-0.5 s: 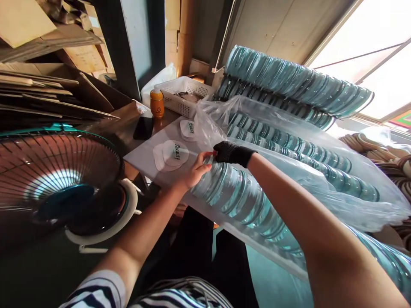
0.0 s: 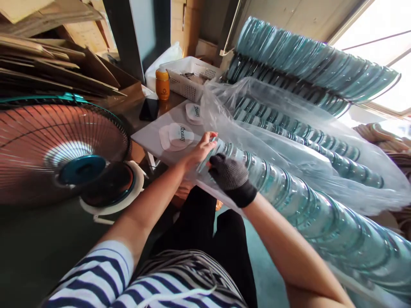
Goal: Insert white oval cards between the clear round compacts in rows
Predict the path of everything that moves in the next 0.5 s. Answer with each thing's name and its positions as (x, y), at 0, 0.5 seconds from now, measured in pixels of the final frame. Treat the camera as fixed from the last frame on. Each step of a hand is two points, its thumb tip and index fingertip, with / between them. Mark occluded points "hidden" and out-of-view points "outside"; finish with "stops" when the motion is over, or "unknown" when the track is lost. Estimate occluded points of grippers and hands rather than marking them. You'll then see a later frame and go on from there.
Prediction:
left hand: (214, 142)/(216, 136) (230, 158)/(234, 148)
right hand: (212, 164)/(209, 161) (242, 149)/(240, 148)

